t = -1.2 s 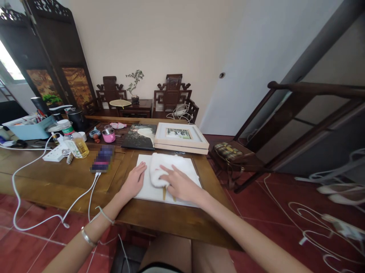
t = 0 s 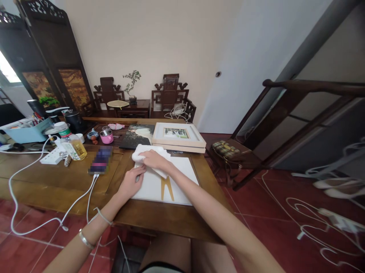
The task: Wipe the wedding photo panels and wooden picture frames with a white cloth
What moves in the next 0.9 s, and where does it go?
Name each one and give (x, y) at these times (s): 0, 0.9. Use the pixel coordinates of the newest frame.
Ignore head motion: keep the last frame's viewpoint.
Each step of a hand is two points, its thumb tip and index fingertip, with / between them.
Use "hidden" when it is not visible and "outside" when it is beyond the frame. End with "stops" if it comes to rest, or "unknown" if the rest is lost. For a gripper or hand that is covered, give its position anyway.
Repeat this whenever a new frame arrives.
white cloth: (151, 157) (193, 196)
right hand: (144, 158)/(138, 158) (216, 219)/(192, 213)

